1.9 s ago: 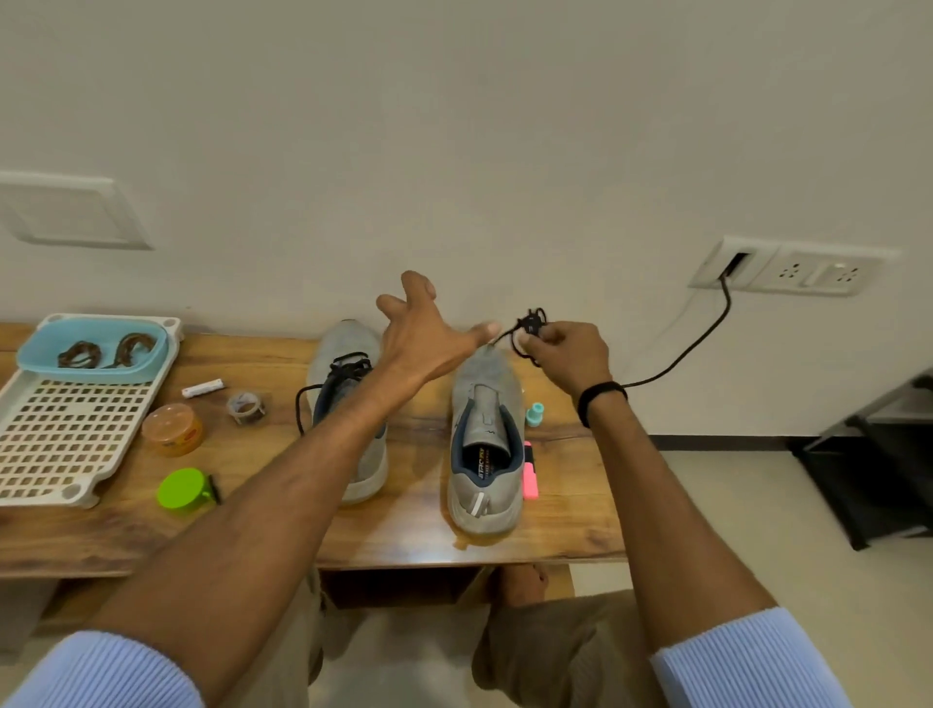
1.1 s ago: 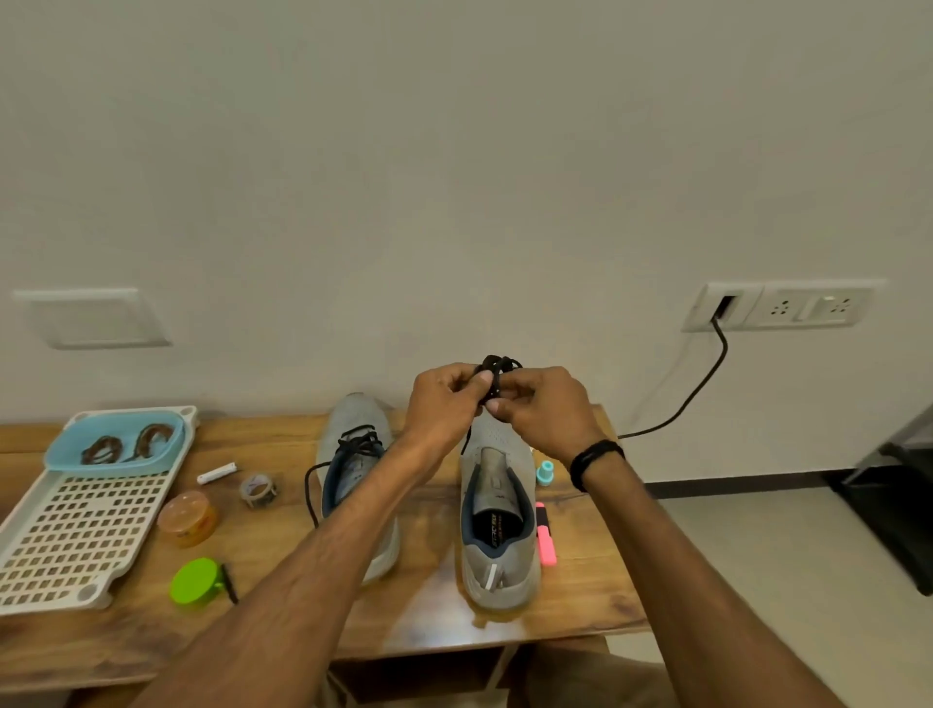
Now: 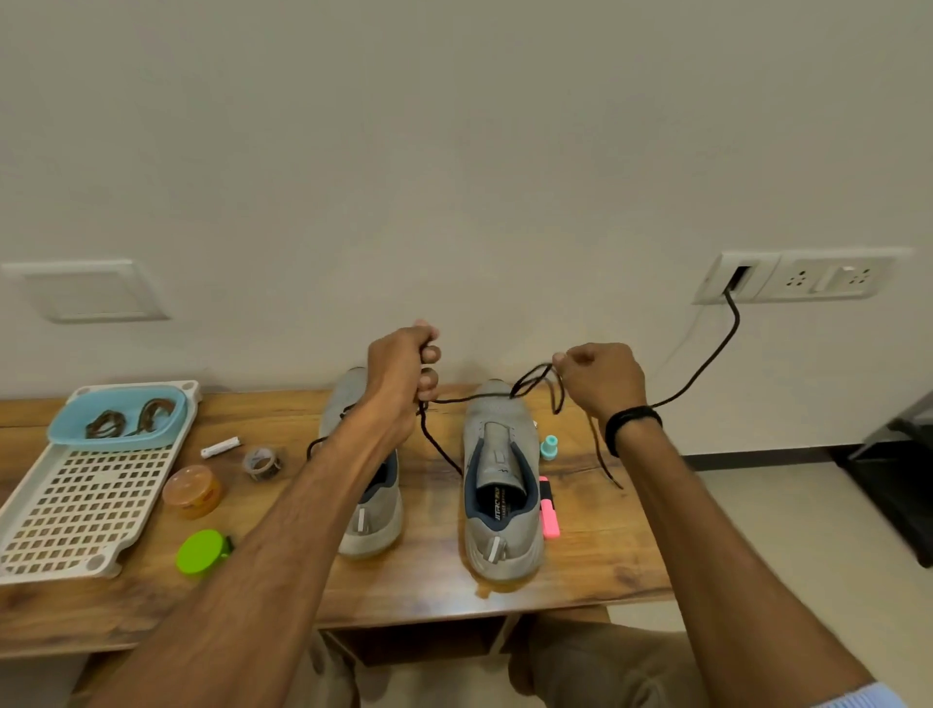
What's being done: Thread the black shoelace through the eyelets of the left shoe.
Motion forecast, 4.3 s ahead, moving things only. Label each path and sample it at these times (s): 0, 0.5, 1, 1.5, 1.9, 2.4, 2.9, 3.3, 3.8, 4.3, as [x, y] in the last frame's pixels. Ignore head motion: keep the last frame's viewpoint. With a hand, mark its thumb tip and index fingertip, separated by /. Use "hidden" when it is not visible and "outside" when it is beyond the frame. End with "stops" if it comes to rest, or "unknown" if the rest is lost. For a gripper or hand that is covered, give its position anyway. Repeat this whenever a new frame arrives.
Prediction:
black shoelace: [510, 391] [555, 396] [559, 423] [558, 473] [556, 470] [566, 479] [573, 481] [571, 429] [565, 418] [566, 419]
grey sneaker: [501, 485] [501, 485] [501, 485] [501, 485] [501, 485] [501, 485] [494, 483] [447, 483] stops
left hand: [426, 335]/[439, 337] [464, 353]/[466, 387] [477, 349]/[475, 387] [429, 362]/[443, 384] [475, 377]/[476, 359] [484, 411]/[473, 376] [528, 452]/[502, 444] [477, 472]/[469, 461] [475, 473]/[480, 459] [474, 461]/[476, 459]
right hand: [557, 355]/[566, 364] [578, 341]/[591, 329] [517, 367]/[521, 356] [530, 392]/[525, 403] [547, 403]/[548, 416] [538, 412]/[533, 401] [529, 422]/[532, 433] [496, 425]/[500, 429] [486, 425]/[483, 429] [491, 427]/[482, 435]

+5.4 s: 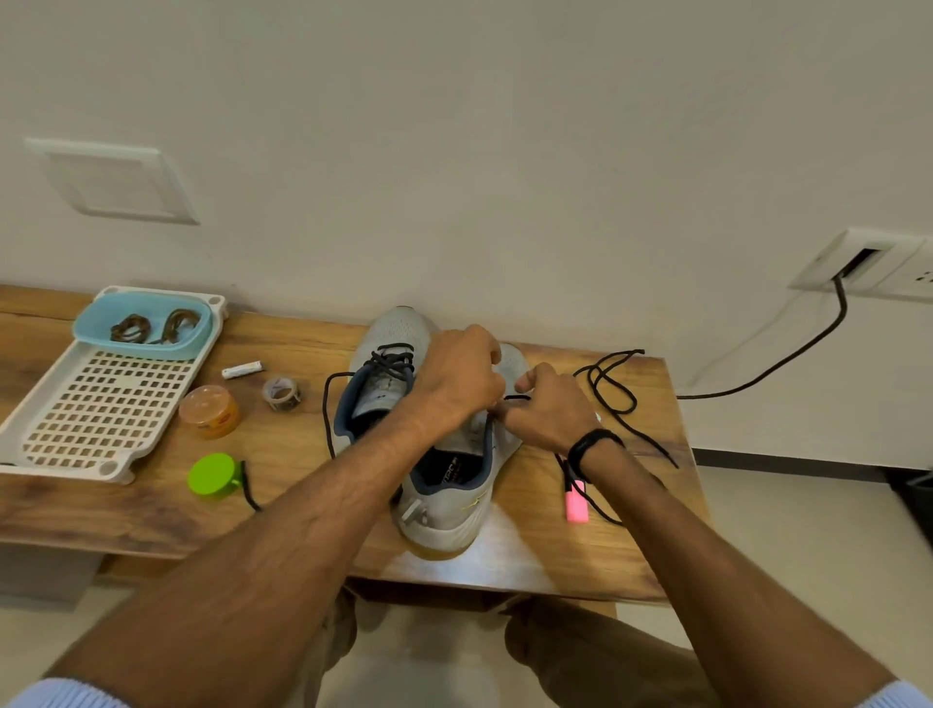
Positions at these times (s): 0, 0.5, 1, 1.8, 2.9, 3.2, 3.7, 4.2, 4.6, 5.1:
black shoelace: [612, 397] [606, 393] [604, 393] [609, 394] [615, 391] [612, 382] [589, 371] [582, 368] [581, 379] [558, 377]
grey sneaker: [461, 453] [463, 453] [464, 458] [469, 460] [477, 464] [473, 464] [471, 461] [474, 463] [481, 446] [474, 455]
left hand: [485, 378]/[493, 369] [490, 398]/[492, 387] [476, 393]/[480, 391] [484, 407]/[479, 391] [482, 443]/[485, 447] [498, 486]/[503, 482] [482, 390]/[475, 400] [505, 410]/[489, 403] [475, 583]/[489, 587] [493, 402]/[484, 406]
right hand: [488, 400]/[519, 392] [515, 420]/[513, 430] [510, 416]/[500, 429] [500, 411]/[517, 430] [502, 406]/[525, 421] [528, 399]/[536, 410] [494, 410]/[517, 420] [517, 410]/[526, 417] [509, 400]/[536, 420] [513, 399]/[528, 425]

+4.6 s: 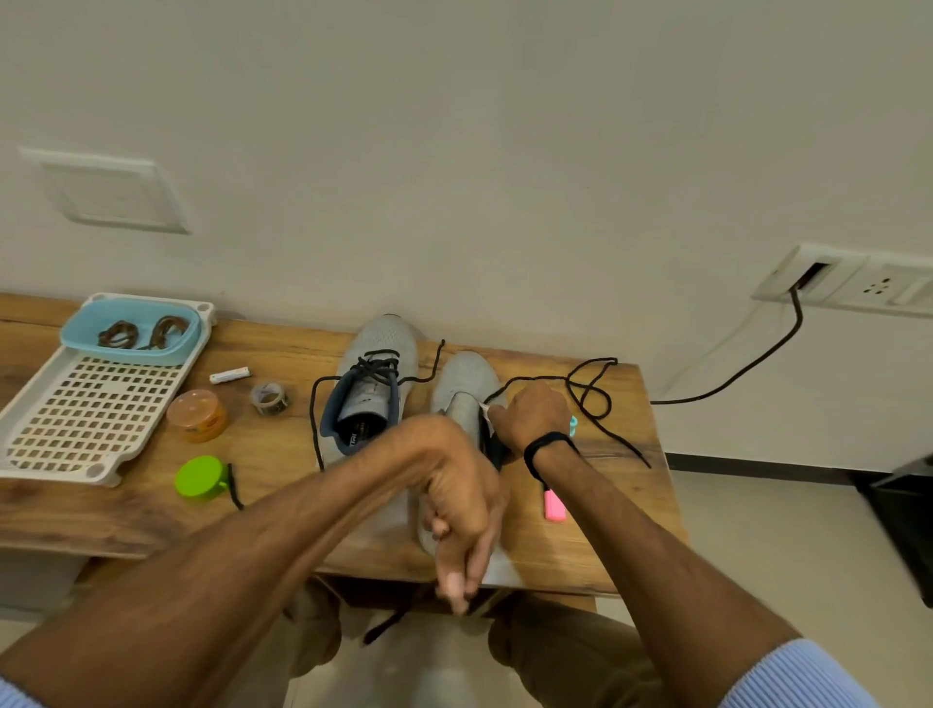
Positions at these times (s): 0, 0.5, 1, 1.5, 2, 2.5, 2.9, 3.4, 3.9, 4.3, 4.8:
black shoelace: [554, 380] [535, 380] [509, 388] [501, 400] [499, 403] [514, 401] [523, 383] [495, 374] [462, 356] [461, 466] [494, 464]
left hand: [455, 572]/[468, 577] [474, 404]/[465, 408] [476, 415]/[474, 420] [478, 496]/[471, 489] [476, 543]/[475, 541] [485, 411]/[467, 419] [469, 353]/[458, 368] [478, 281]/[496, 291] [397, 242]/[419, 251] [455, 347]/[457, 372] [448, 488]/[460, 501]
right hand: [490, 402]/[515, 421] [494, 402]/[507, 426] [494, 402]/[508, 424] [499, 403]/[515, 419] [500, 405]/[512, 419] [601, 403]/[612, 405] [620, 316]/[615, 327] [502, 340]/[497, 339] [502, 397]/[503, 405] [504, 492]/[497, 496] [520, 415]/[518, 428]

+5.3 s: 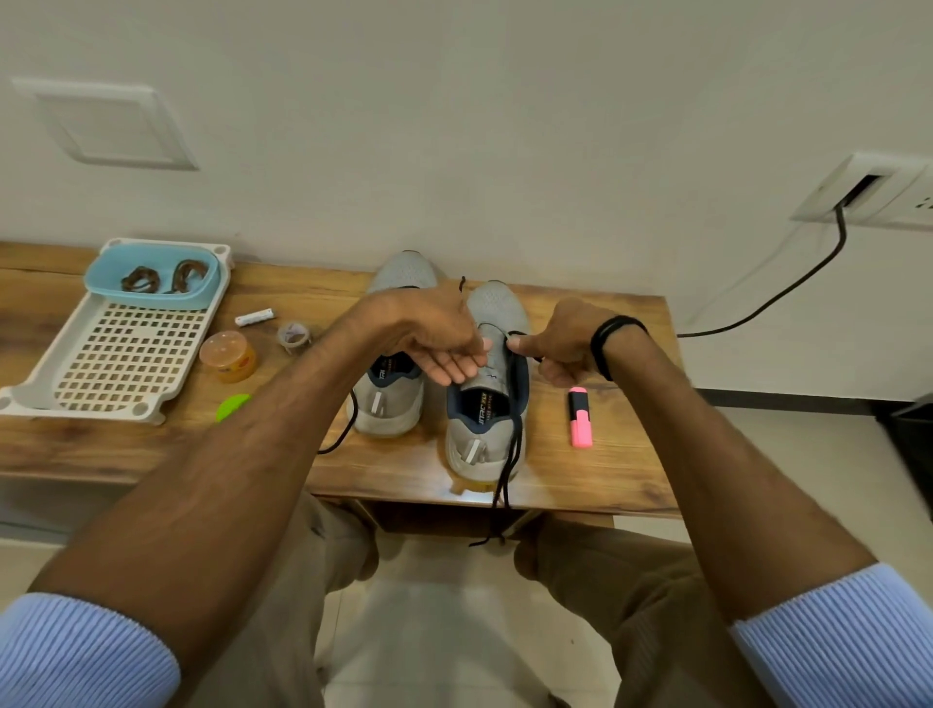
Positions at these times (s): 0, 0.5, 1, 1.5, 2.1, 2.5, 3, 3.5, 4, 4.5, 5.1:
black shoelace: [515, 409] [500, 344] [504, 264] [486, 280] [500, 264] [452, 262] [476, 286] [504, 300] [497, 289] [519, 282] [503, 292]
grey sneaker: [488, 387] [488, 387] [488, 387] [488, 387] [488, 387] [488, 387] [488, 387] [488, 387] [492, 387] [543, 379] [538, 382]
left hand: [493, 346]/[487, 363] [527, 314]/[527, 335] [445, 285]/[462, 301] [485, 338]/[467, 329] [470, 272]/[475, 280] [345, 190]/[385, 202] [477, 239]/[433, 221] [513, 281]/[508, 276] [475, 260]/[473, 268] [493, 291]/[485, 306] [483, 319]/[487, 322]
right hand: [510, 344]/[535, 355] [568, 244]/[569, 250] [516, 322]/[534, 337] [504, 312]/[520, 339] [521, 271]/[547, 273] [468, 338]/[472, 355] [493, 292]/[479, 283] [508, 264]/[507, 280] [506, 361]/[528, 359] [565, 350]/[573, 348] [510, 341]/[506, 336]

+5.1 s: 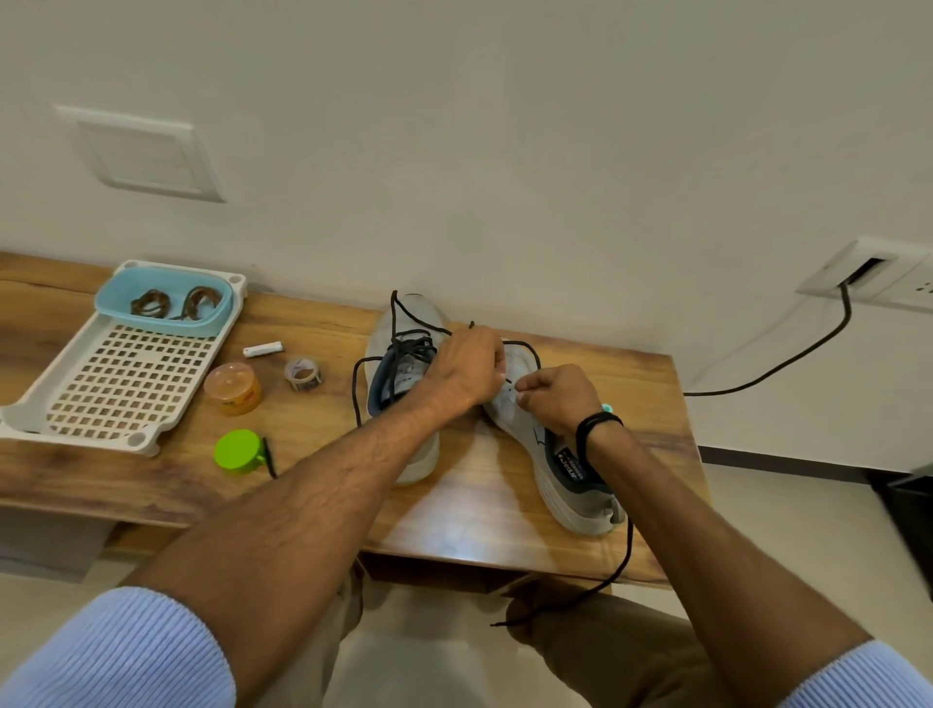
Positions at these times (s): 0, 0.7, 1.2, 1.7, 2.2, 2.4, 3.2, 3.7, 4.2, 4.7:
black shoelace: [518, 345] [481, 349] [477, 351] [477, 350] [481, 347] [481, 347] [482, 343] [481, 345] [482, 345] [475, 362]
left hand: [496, 370]/[500, 373] [479, 389]/[476, 384] [494, 385]/[501, 391] [487, 390]/[490, 400] [503, 380]/[498, 382] [507, 380]/[499, 383] [486, 385]/[496, 390] [491, 382]/[500, 393] [536, 402]/[515, 414] [521, 407]/[506, 408]
right hand: [521, 394]/[517, 388] [513, 404]/[522, 395] [521, 409]/[514, 410] [509, 407]/[512, 410] [507, 408]/[513, 393] [507, 405]/[508, 396] [501, 404]/[506, 390] [514, 394]/[509, 400] [538, 387]/[526, 389] [530, 382]/[526, 382]

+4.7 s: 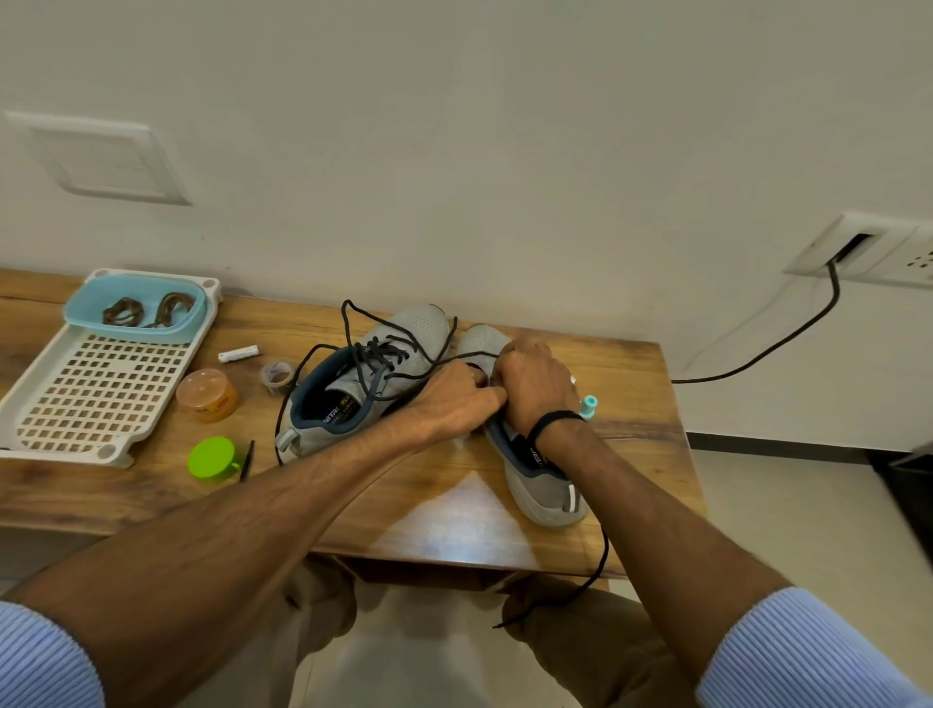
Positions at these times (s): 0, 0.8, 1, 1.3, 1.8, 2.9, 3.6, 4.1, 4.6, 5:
black shoelace: [452, 358] [446, 361] [446, 360] [447, 357] [445, 353] [451, 333] [446, 347] [461, 350] stops
grey sneaker: [522, 431] [512, 426] [513, 424] [510, 428] [507, 428] [506, 430] [505, 435] [503, 412] [508, 426] [507, 426]
left hand: [499, 402]/[483, 404] [482, 411]/[483, 407] [487, 404]/[484, 393] [470, 398]/[472, 403] [463, 394]/[464, 403] [463, 393]/[479, 394] [466, 402]/[468, 412] [462, 389]/[468, 395] [465, 389]/[461, 406] [457, 393]/[460, 407]
right hand: [510, 376]/[506, 376] [497, 387]/[495, 375] [495, 376]/[499, 371] [493, 370]/[497, 372] [496, 368]/[500, 362] [500, 374]/[502, 372] [490, 369]/[493, 375] [517, 480]/[530, 490] [490, 363]/[493, 366] [480, 367]/[491, 366]

